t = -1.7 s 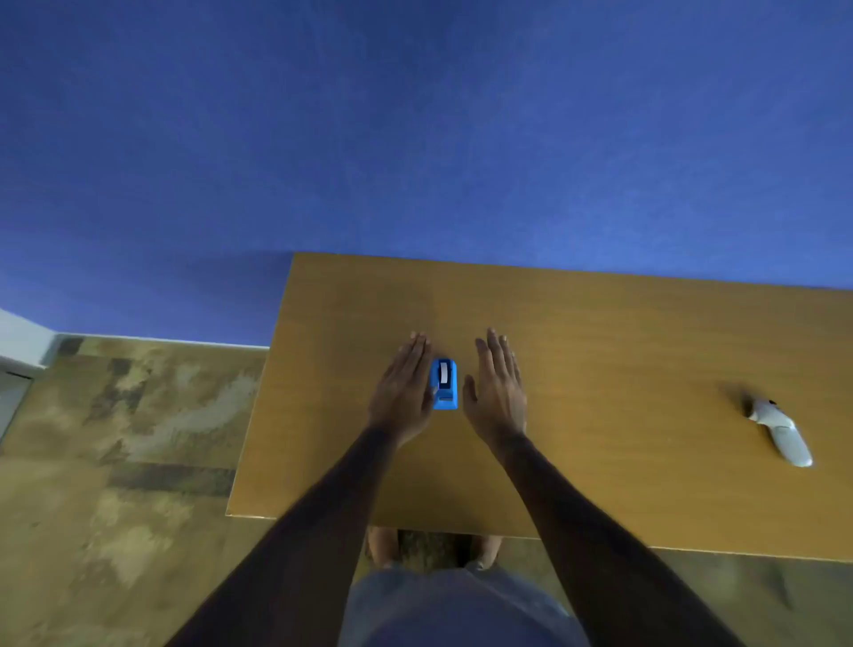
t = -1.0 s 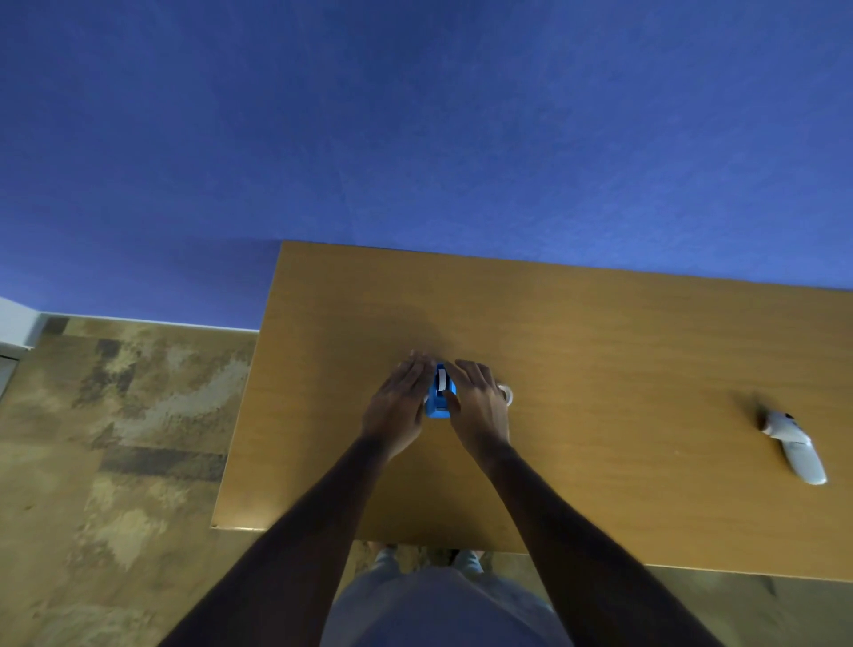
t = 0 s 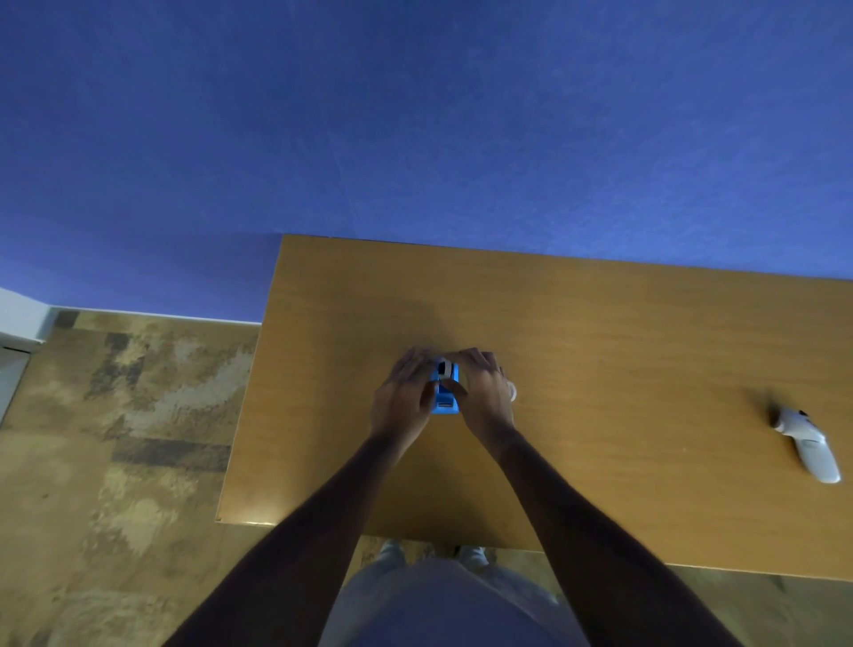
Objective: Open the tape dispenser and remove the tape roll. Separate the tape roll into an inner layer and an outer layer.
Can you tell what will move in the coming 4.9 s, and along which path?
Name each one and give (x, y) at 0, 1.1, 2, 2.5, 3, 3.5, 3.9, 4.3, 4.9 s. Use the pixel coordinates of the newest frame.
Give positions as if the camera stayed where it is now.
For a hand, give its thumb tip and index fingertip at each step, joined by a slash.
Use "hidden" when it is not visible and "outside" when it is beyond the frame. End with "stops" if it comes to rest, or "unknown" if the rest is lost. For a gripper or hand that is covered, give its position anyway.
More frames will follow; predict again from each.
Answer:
thin white tape roll: (448, 370) (478, 401) (472, 429) (470, 439) (472, 439) (465, 436) (477, 411) (495, 424) (505, 426)
black tape spool hub: (445, 370) (478, 401) (469, 432) (468, 442) (472, 444) (482, 424) (504, 418) (555, 420) (555, 425)
left hand: (428, 381)/(436, 360) (465, 425)/(449, 391) (462, 455)/(468, 439) (456, 460)/(457, 424) (463, 458)/(464, 438) (460, 444)/(471, 426) (486, 439)/(480, 412) (499, 440)/(505, 392) (513, 440)/(514, 402)
right hand: (451, 383)/(449, 357) (486, 420)/(480, 397) (470, 451)/(474, 433) (474, 472)/(479, 451) (480, 473)/(488, 452) (485, 457)/(491, 427) (508, 446)/(516, 420) (558, 445)/(567, 424) (563, 445)/(573, 429)

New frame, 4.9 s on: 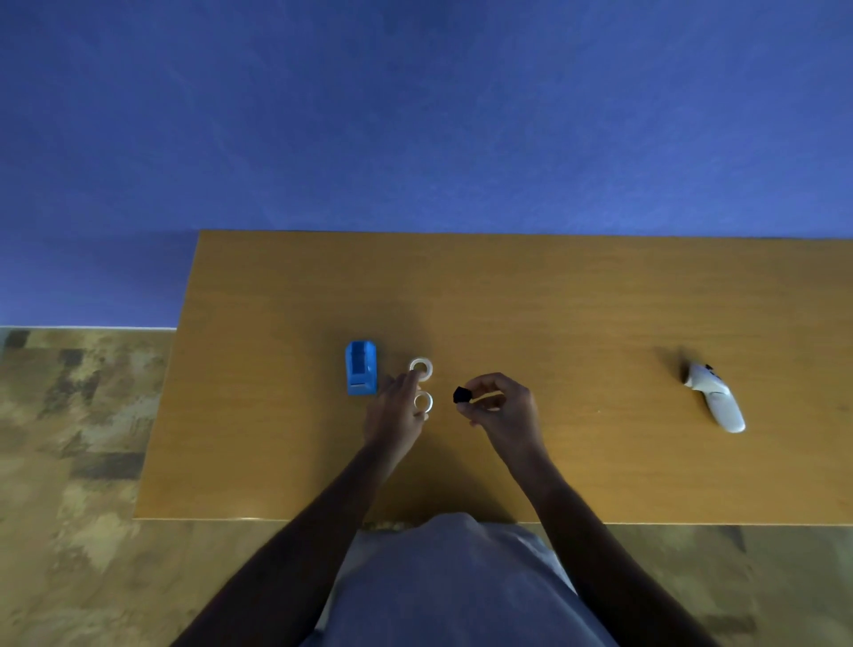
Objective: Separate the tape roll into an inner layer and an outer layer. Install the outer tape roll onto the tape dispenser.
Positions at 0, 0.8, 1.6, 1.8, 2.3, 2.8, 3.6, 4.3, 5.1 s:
clear tape roll: (421, 368) (423, 368) (412, 356) (394, 358) (350, 368) (329, 373) (331, 381) (343, 382) (360, 351)
black tape spool hub: (462, 395) (475, 390) (448, 362) (410, 363) (357, 371) (331, 376) (320, 386) (332, 385) (350, 350)
left hand: (422, 413)/(422, 375) (431, 380)/(419, 352) (411, 368)/(406, 345) (389, 373)/(386, 343) (337, 383)/(338, 351) (312, 393)/(320, 357) (315, 406)/(318, 370) (315, 388)/(318, 383) (338, 352)/(339, 353)
right hand: (462, 412)/(469, 395) (475, 402)/(480, 388) (454, 375)/(464, 358) (419, 374)/(429, 354) (361, 383)/(364, 362) (336, 391)/(339, 370) (332, 401)/(341, 378) (351, 399)/(353, 383) (355, 370)/(357, 343)

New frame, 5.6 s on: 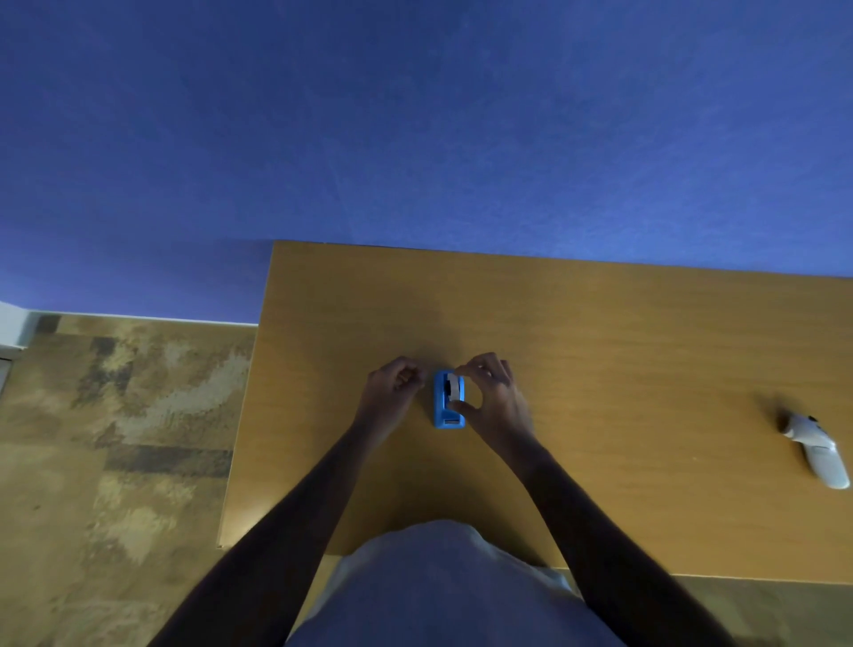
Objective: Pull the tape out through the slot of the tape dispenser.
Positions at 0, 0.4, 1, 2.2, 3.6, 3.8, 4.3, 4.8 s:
left hand: (422, 379)/(424, 378) (422, 378)/(426, 377) (424, 389)/(424, 379) (450, 394)/(450, 375) (451, 405)/(454, 373) (452, 405)/(453, 373) (452, 406)/(449, 370) (450, 404)/(450, 378)
right hand: (454, 410)/(459, 373) (452, 407)/(458, 371) (448, 413)/(457, 369) (447, 401)/(452, 372) (461, 397)/(459, 388) (463, 400)/(458, 387) (464, 397)/(461, 396) (463, 394)/(462, 397)

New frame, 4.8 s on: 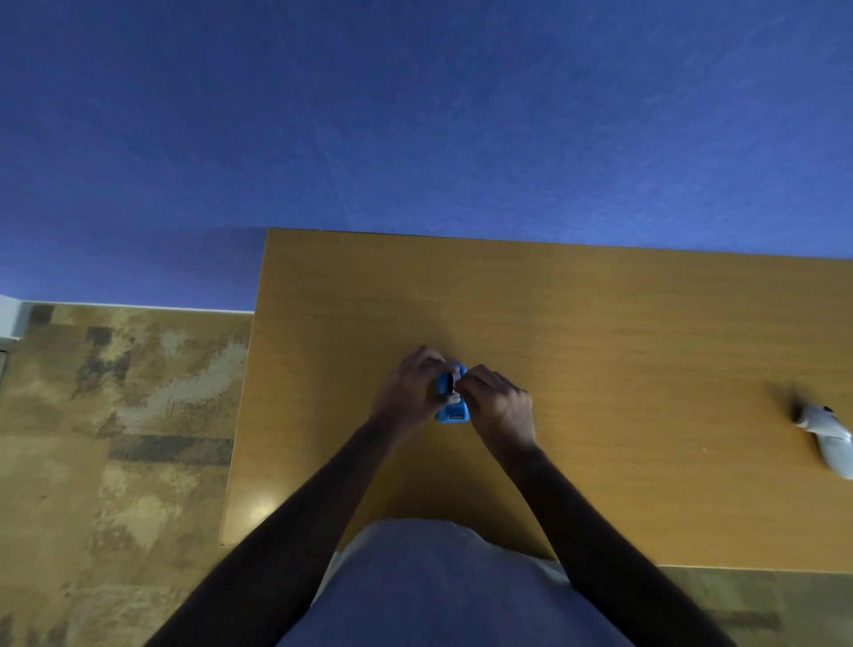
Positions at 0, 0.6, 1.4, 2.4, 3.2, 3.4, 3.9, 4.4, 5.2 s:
left hand: (455, 399)/(454, 373) (455, 399)/(456, 368) (452, 398)/(454, 375) (455, 401)/(455, 375) (459, 410)/(446, 369) (456, 422)/(446, 379) stops
right hand: (468, 389)/(466, 392) (467, 392)/(464, 381) (467, 400)/(463, 387) (465, 399)/(464, 396) (464, 395)/(466, 392) (463, 396)/(464, 394) (467, 409)/(464, 400) (469, 413)/(463, 390) (469, 427)/(466, 427)

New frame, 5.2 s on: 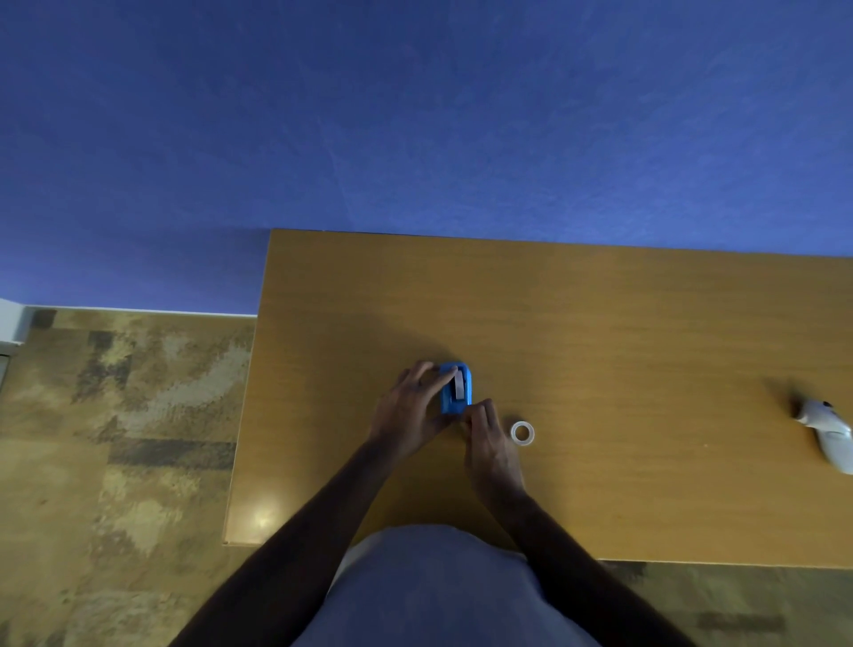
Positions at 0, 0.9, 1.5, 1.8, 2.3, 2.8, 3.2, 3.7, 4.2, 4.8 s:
left hand: (460, 415)/(452, 369) (454, 410)/(452, 413) (453, 415)/(456, 412) (447, 424)/(449, 415) (449, 420)/(443, 427) (453, 428)/(448, 436) (456, 424)/(452, 432) (456, 425)/(452, 431) stops
right hand: (472, 423)/(469, 423) (476, 433)/(468, 425) (473, 429)/(467, 425) (476, 429)/(468, 429) (479, 430)/(468, 431) (477, 439)/(467, 432) (470, 441)/(464, 432) (473, 435)/(471, 438) (464, 427)/(458, 432) (467, 431)/(461, 432)

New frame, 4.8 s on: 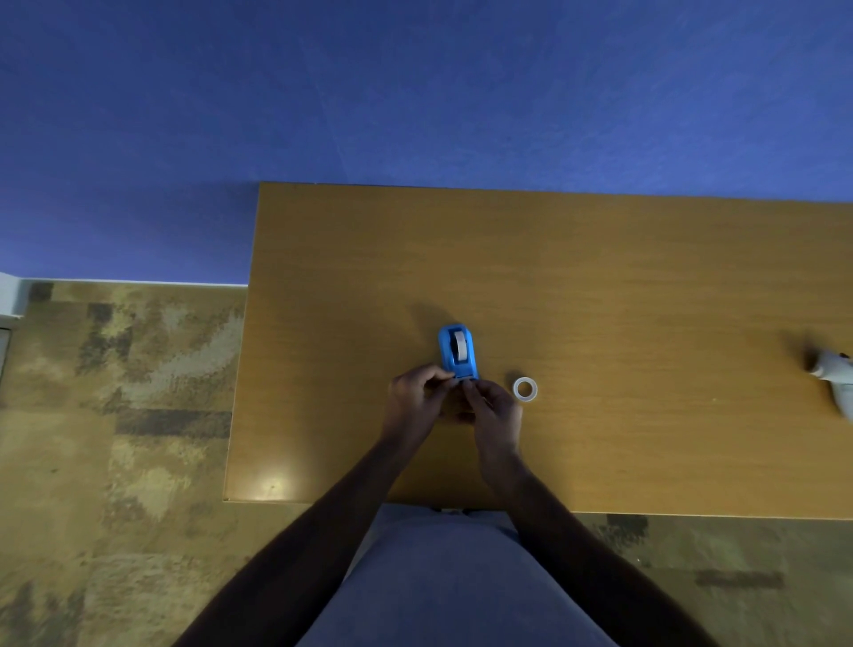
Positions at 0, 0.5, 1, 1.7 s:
left hand: (451, 382)/(449, 381) (450, 382)/(448, 382) (449, 385)/(445, 383) (426, 380)/(432, 348)
right hand: (468, 387)/(462, 388) (470, 388)/(466, 391) (477, 396)/(471, 397) (513, 395)/(514, 383)

